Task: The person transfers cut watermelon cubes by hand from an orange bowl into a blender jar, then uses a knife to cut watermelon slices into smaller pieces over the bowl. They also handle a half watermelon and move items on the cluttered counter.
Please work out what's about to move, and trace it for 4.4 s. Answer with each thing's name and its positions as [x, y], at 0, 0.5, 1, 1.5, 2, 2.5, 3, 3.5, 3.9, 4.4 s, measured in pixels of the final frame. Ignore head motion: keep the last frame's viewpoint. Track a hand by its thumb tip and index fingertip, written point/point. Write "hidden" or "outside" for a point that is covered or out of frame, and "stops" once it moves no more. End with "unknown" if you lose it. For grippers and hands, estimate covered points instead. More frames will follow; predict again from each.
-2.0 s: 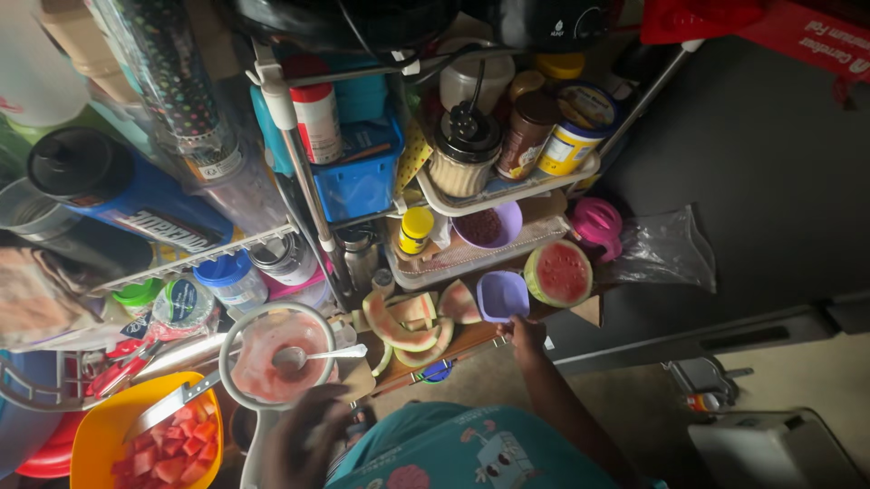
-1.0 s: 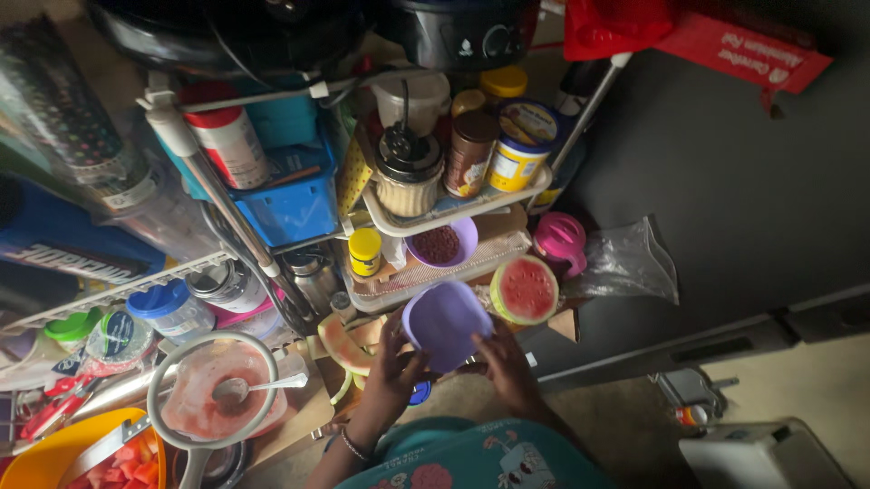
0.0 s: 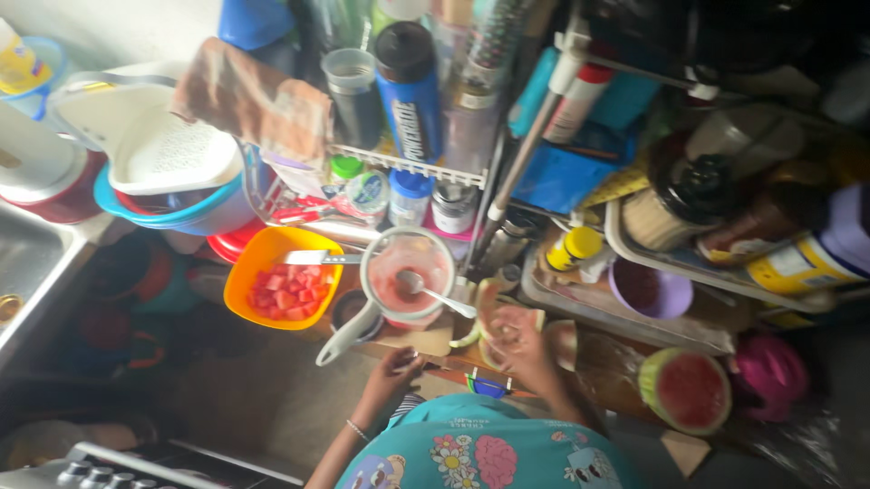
juice jug with white strainer and spoon: [408, 277] [387, 279] [416, 283] [598, 362] [685, 394] [658, 362] [650, 361] stops
left hand: [423, 361]/[415, 347] [390, 334]/[373, 278] [419, 331]/[429, 283] [559, 407]/[584, 350] [657, 417]/[677, 366] [639, 401]/[648, 353] [618, 402]/[607, 357] [428, 367]/[429, 362] [278, 334]/[283, 337] [338, 342]/[345, 345]
right hand: [490, 341]/[498, 310] [447, 310]/[453, 282] [461, 348]/[480, 310] [616, 442]/[630, 431] [688, 453]/[708, 440] [676, 421]/[690, 403] [614, 446]/[615, 431] [530, 428]/[518, 417] [407, 371]/[405, 357] [381, 336]/[381, 336]

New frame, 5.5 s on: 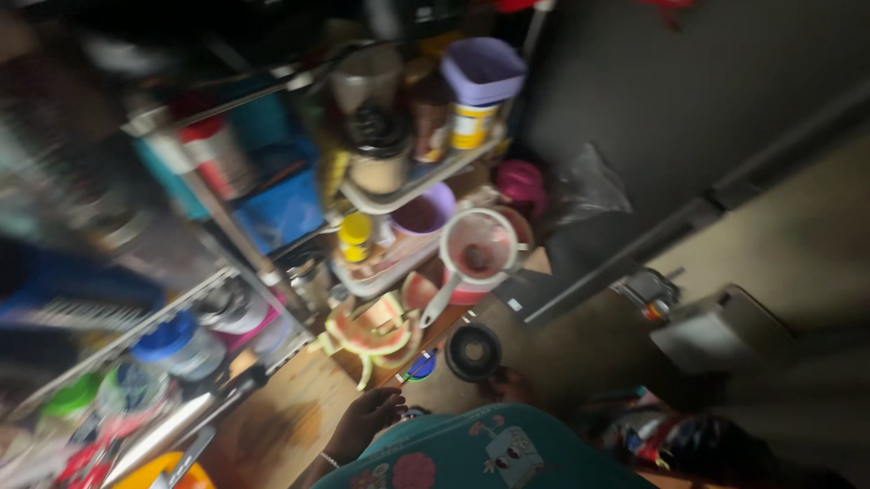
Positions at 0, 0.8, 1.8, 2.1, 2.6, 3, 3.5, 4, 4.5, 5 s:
round black blender lid: [473, 352] [516, 213] hidden hidden hidden hidden hidden hidden hidden hidden
clear blender jar: hidden hidden hidden hidden hidden hidden hidden outside outside [278, 427]
left hand: [392, 400]/[400, 396] [389, 382]/[395, 378] [363, 400]/[368, 396] [308, 431]/[312, 425] outside [207, 484]/[206, 467] [356, 409]/[365, 396] [449, 401]/[458, 390] [440, 474]/[464, 463] outside/[222, 417]
right hand: [488, 370]/[481, 362] [531, 223]/[526, 218] [461, 300]/[462, 298] [389, 417]/[385, 413] outside outside [473, 407]/[476, 392] outside outside [358, 429]/[372, 392]

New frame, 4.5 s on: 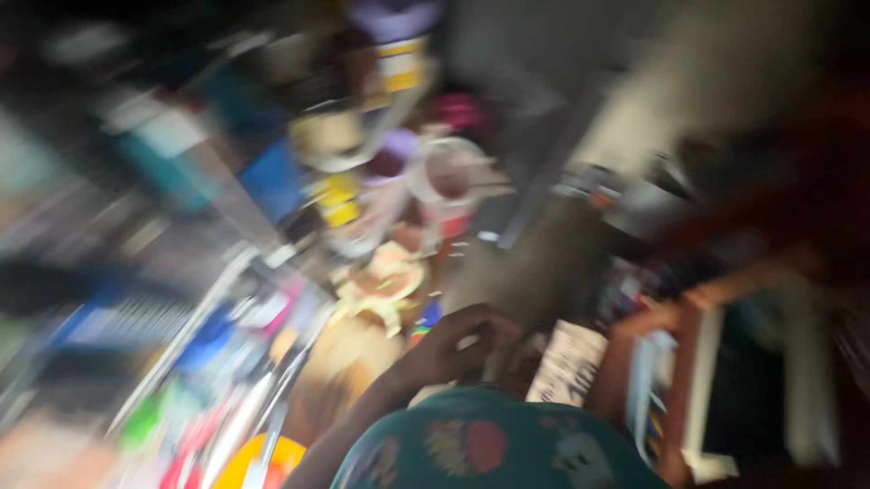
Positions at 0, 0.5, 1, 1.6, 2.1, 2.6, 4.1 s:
clear blender jar: [672, 335] [343, 348] [305, 403] [322, 390] stops
orange bowl of watermelon cubes: [258, 466] [258, 466] [258, 466] [258, 466] outside outside [220, 448]
kitchen knife with dark handle: [264, 459] [264, 459] [264, 459] [264, 459] [264, 459] outside [244, 333]
left hand: [493, 347]/[510, 330] [350, 426]/[286, 362] [325, 450]/[265, 432] outside outside outside outside
right hand: [812, 300]/outside [410, 339]/[411, 303] [349, 375]/[336, 356] [343, 339]/[321, 316] [270, 456]/[245, 448] outside/[207, 486] [296, 296]/[250, 312]

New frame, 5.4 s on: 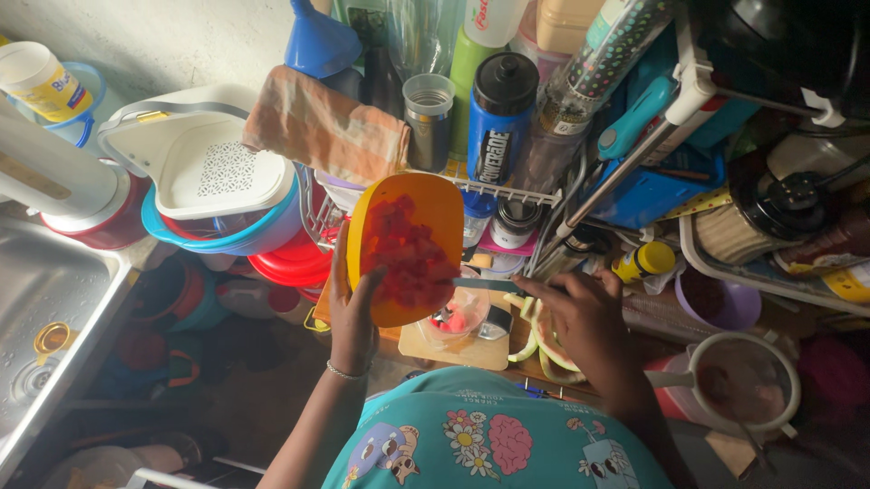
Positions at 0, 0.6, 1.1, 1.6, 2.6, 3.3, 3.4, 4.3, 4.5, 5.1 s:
kitchen knife with dark handle: [489, 284] [489, 291] [492, 272] [473, 245] [474, 246] [487, 239] [475, 242] [465, 291] [467, 285] [484, 264]
right hand: [551, 306]/[518, 279] [560, 303]/[524, 280] [535, 299]/[522, 265] [548, 266]/[517, 239] [521, 258]/[505, 239] [542, 257]/[525, 237] [526, 255]/[511, 238] [520, 299]/[494, 285] [532, 295]/[508, 278] [521, 270]/[514, 252]

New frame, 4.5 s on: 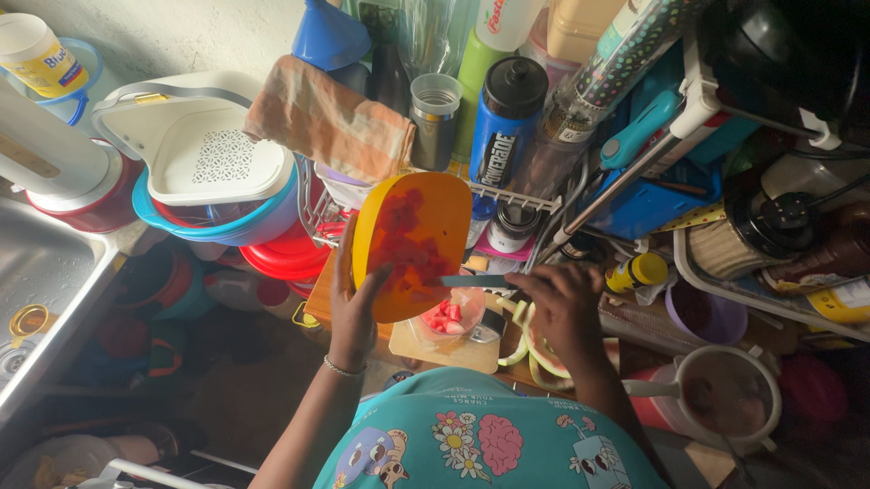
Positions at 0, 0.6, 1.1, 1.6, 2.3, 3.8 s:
orange bowl of watermelon cubes: [412, 247] [420, 250] [425, 249] [422, 246] [416, 245] [428, 253]
kitchen knife with dark handle: [472, 281] [488, 262] [498, 229] [494, 207] [493, 237] [488, 292]
left hand: [388, 272]/[357, 220] [400, 274]/[368, 222] [400, 272]/[370, 219] [397, 269]/[367, 214] [389, 268]/[361, 214] [405, 278]/[377, 223]
right hand: [534, 296]/[512, 276] [525, 270]/[519, 252] [550, 257]/[540, 233] [550, 228]/[532, 219] [543, 253]/[533, 237] [555, 311]/[534, 288]

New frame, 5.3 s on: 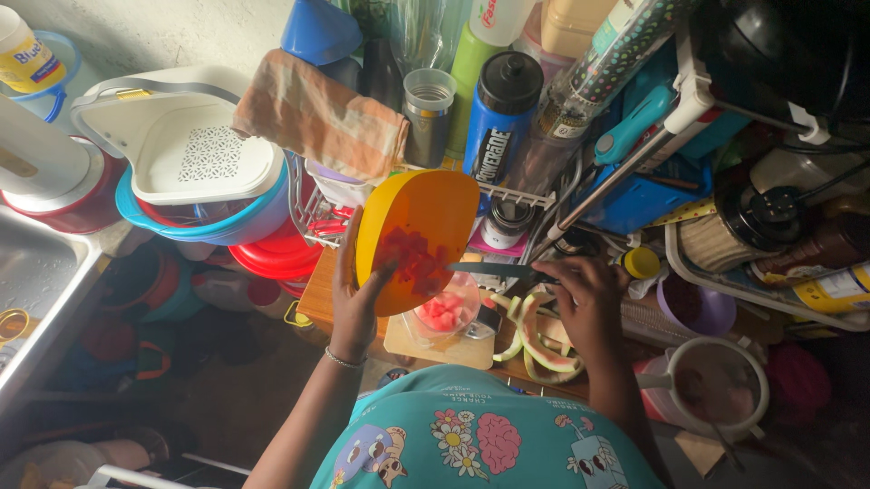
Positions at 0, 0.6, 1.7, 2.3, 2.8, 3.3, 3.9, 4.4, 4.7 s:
orange bowl of watermelon cubes: [416, 242] [419, 244] [421, 239] [424, 241] [416, 237] [417, 239] [431, 240] [434, 243] [428, 247]
kitchen knife with dark handle: [498, 269] [492, 245] [492, 266] [460, 256] [431, 238] [449, 258] [475, 263] [465, 281] [470, 259]
left hand: [394, 267]/[360, 211] [397, 268]/[365, 212] [398, 266]/[365, 209] [387, 259]/[367, 214] [366, 258]/[354, 215] [379, 266]/[355, 212] [404, 274]/[372, 211] [407, 279]/[377, 213] [396, 285]/[372, 221]
right hand: [552, 287]/[534, 267] [544, 269]/[532, 247] [528, 272]/[522, 253] [511, 267]/[493, 247] [486, 252]/[469, 234] [514, 268]/[485, 254] [531, 280]/[513, 262] [532, 302]/[503, 286] [529, 281]/[507, 261]

